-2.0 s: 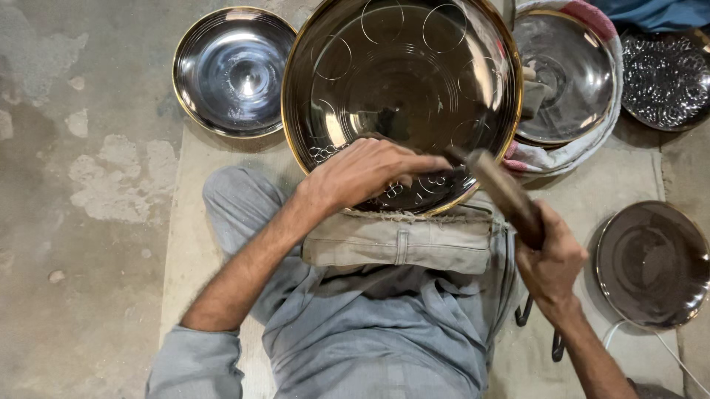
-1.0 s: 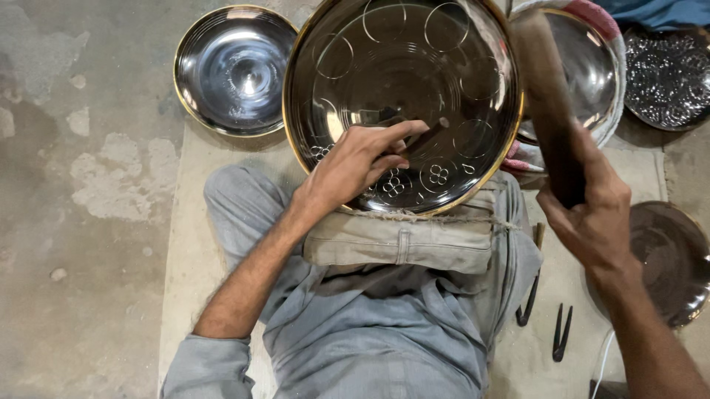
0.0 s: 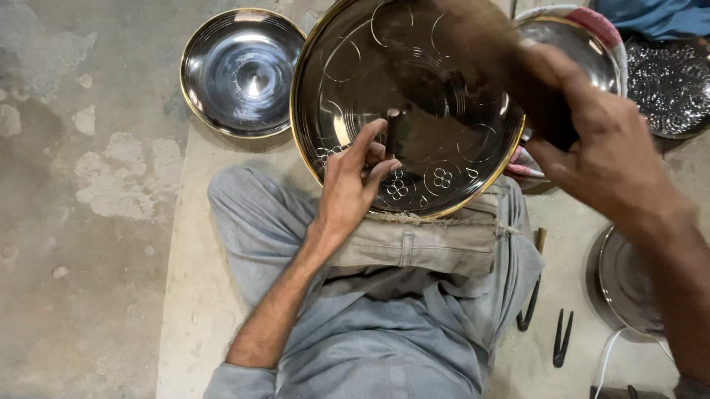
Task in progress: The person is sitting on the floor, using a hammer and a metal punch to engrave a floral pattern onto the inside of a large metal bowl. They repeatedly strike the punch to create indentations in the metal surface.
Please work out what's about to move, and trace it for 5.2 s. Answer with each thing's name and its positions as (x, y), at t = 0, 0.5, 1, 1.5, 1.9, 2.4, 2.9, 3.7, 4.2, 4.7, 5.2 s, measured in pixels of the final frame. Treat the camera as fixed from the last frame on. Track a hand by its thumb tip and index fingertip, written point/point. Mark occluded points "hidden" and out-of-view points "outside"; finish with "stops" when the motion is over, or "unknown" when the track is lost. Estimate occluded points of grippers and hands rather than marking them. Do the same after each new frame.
wooden mallet stick: (510, 67) (392, 66) (456, 68) (547, 110) (559, 111) (549, 111) (567, 158) (546, 180) (541, 143) (530, 141) (534, 111)
dark metal punch: (392, 135) (368, 142) (398, 138) (413, 144) (413, 144) (419, 148) (431, 160) (411, 137) (424, 148) (423, 148) (406, 143)
left hand: (397, 162)/(386, 122) (389, 163)/(363, 127) (403, 168)/(393, 126) (403, 171)/(411, 128) (401, 174)/(409, 130) (403, 175)/(417, 135) (407, 184)/(431, 145) (399, 165)/(411, 122) (407, 174)/(430, 130) (405, 174)/(424, 129) (397, 170)/(405, 127)
right hand: (524, 135)/(533, 45) (495, 118)/(458, 46) (512, 152)/(509, 60) (527, 172)/(555, 120) (540, 184)/(576, 123) (529, 185)/(556, 133) (524, 214)/(542, 202) (536, 236)/(560, 206) (543, 204)/(570, 156) (543, 193)/(568, 138) (543, 170)/(564, 116)

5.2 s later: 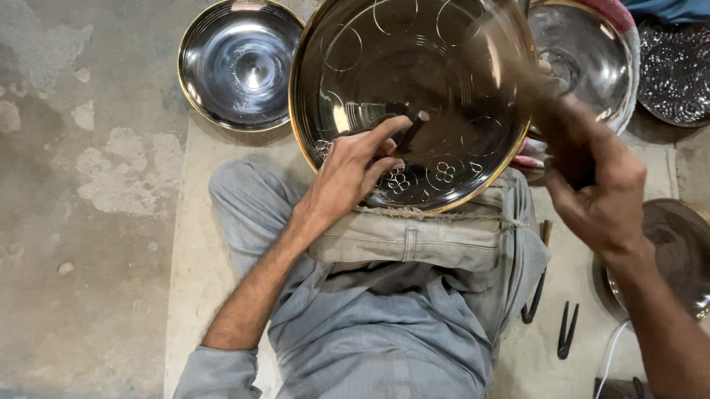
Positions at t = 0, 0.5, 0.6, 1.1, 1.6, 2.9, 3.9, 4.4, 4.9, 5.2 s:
wooden mallet stick: (541, 100) (472, 67) (458, 83) (417, 68) (406, 66) (491, 151) (539, 177) (550, 85) (519, 74) (471, 99)
dark metal punch: (409, 135) (391, 130) (390, 131) (367, 141) (363, 146) (425, 153) (396, 136) (405, 139) (398, 138) (398, 142)
left hand: (400, 162)/(408, 119) (396, 158)/(383, 115) (395, 158)/(380, 115) (388, 158)/(359, 125) (387, 159)/(357, 131) (402, 181)/(423, 137) (395, 169)/(394, 120) (397, 169)/(404, 121) (393, 165)/(397, 122) (393, 168)/(395, 124)
right hand: (551, 161)/(573, 105) (547, 114)/(532, 53) (533, 133)/(506, 93) (498, 108)/(478, 64) (494, 102)/(453, 39) (538, 195)/(538, 146) (535, 241)/(569, 191) (565, 155)/(587, 86) (527, 143)/(540, 62) (537, 164)/(525, 121)

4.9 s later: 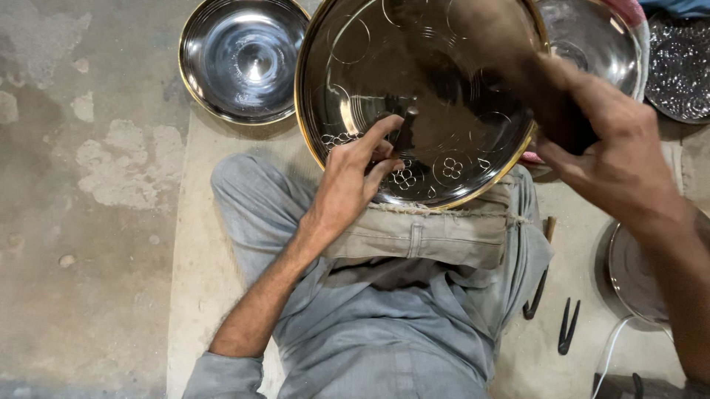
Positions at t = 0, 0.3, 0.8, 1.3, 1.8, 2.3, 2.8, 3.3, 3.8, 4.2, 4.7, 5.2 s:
wooden mallet stick: (527, 69) (476, 93) (472, 117) (524, 178) (555, 259) (523, 282) (521, 172) (459, 97) (491, 80) (495, 146) (511, 188) (520, 232)
dark metal punch: (402, 133) (401, 136) (390, 140) (447, 171) (440, 189) (444, 185) (381, 135) (381, 140) (402, 138) (418, 147) (435, 160) (423, 156)
left hand: (396, 160)/(400, 116) (396, 163)/(399, 118) (396, 170)/(385, 125) (411, 188)/(450, 160) (412, 194)/(455, 176) (411, 190)/(448, 170) (395, 165)/(374, 121) (395, 166)/(373, 123) (400, 171)/(400, 124) (408, 177)/(418, 128) (407, 185)/(443, 146) (386, 171)/(431, 140)
right hand: (533, 139)/(549, 56) (541, 160)/(530, 116) (547, 162)/(522, 100) (500, 259)/(527, 222) (479, 295)/(507, 279) (474, 294)/(506, 270) (526, 232)/(553, 184) (547, 131)/(523, 67) (549, 154)/(534, 86) (541, 203)/(547, 138) (531, 244)/(555, 188) (520, 284)/(545, 240)

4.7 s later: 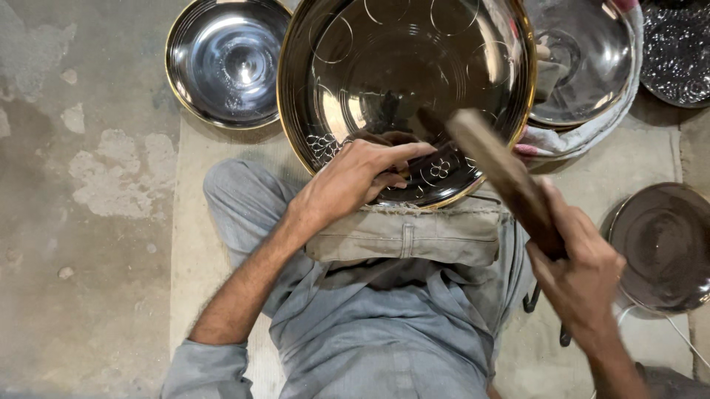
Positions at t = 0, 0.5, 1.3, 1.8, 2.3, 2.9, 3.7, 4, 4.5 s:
wooden mallet stick: (508, 181) (519, 225) (457, 93) (452, 83) (512, 147) (588, 248) (497, 203) (507, 151) (438, 70)
dark metal punch: (429, 156) (417, 153) (372, 137) (372, 139) (425, 155) (441, 192) (422, 165) (372, 140) (366, 142)
left hand: (403, 183)/(436, 142) (381, 169)/(425, 136) (383, 166)/(365, 121) (384, 170)/(365, 128) (404, 185)/(429, 142) (407, 199)/(447, 176) (397, 185)/(427, 149) (387, 169)/(369, 130) (385, 172)/(358, 132)
right hand: (530, 237)/(552, 180) (521, 277)/(545, 232) (537, 130)/(516, 67) (531, 133)/(505, 62) (532, 220)/(550, 171) (505, 280)/(523, 262) (514, 261)/(527, 221) (528, 219)/(546, 163) (525, 113)/(494, 40)

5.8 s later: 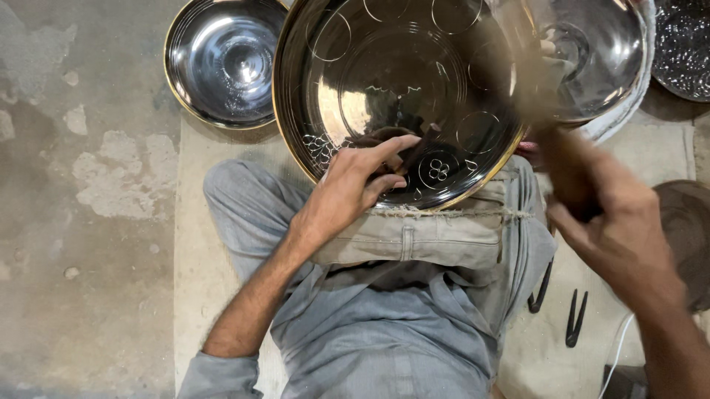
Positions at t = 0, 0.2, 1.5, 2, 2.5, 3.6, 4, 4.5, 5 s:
wooden mallet stick: (546, 116) (568, 133) (533, 197) (534, 158) (498, 136) (481, 98) (497, 150) (507, 204) (503, 239)
dark metal punch: (419, 146) (424, 153) (439, 172) (428, 154) (393, 139) (395, 140) (416, 152) (432, 173) (439, 177)
left hand: (404, 183)/(416, 134) (405, 185)/(423, 138) (410, 191)/(447, 153) (406, 184)/(427, 142) (397, 168)/(391, 122) (399, 178)/(389, 129) (405, 184)/(415, 136) (412, 198)/(446, 162) (404, 193)/(442, 161)
right hand: (547, 214)/(546, 144) (546, 212)/(573, 156) (544, 242)/(572, 197) (549, 210)/(574, 162) (547, 185)/(537, 126) (557, 139)/(538, 82) (546, 208)/(548, 134) (530, 256)/(556, 206) (504, 293)/(527, 242)

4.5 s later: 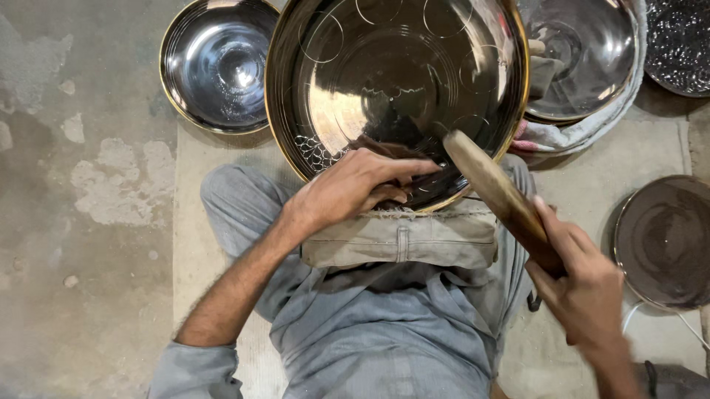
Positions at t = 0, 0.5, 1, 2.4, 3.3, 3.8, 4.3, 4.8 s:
wooden mallet stick: (505, 203) (502, 238) (517, 252) (528, 175) (477, 108) (446, 66) (446, 72) (477, 83)
dark metal punch: (428, 174) (435, 178) (430, 188) (418, 154) (374, 144) (368, 144) (373, 144) (388, 146)
left hand: (409, 199)/(442, 163) (401, 194)/(438, 162) (400, 198)/(440, 174) (400, 182)/(415, 140) (389, 171)/(368, 130) (387, 174)/(359, 135) (386, 173)/(364, 131) (393, 180)/(381, 132)
right hand: (529, 255)/(553, 204) (504, 292)/(525, 241) (483, 288)/(510, 260) (534, 235)/(559, 189) (540, 163)/(532, 97) (513, 111)/(486, 52) (520, 128)/(492, 58) (550, 142)/(531, 62)

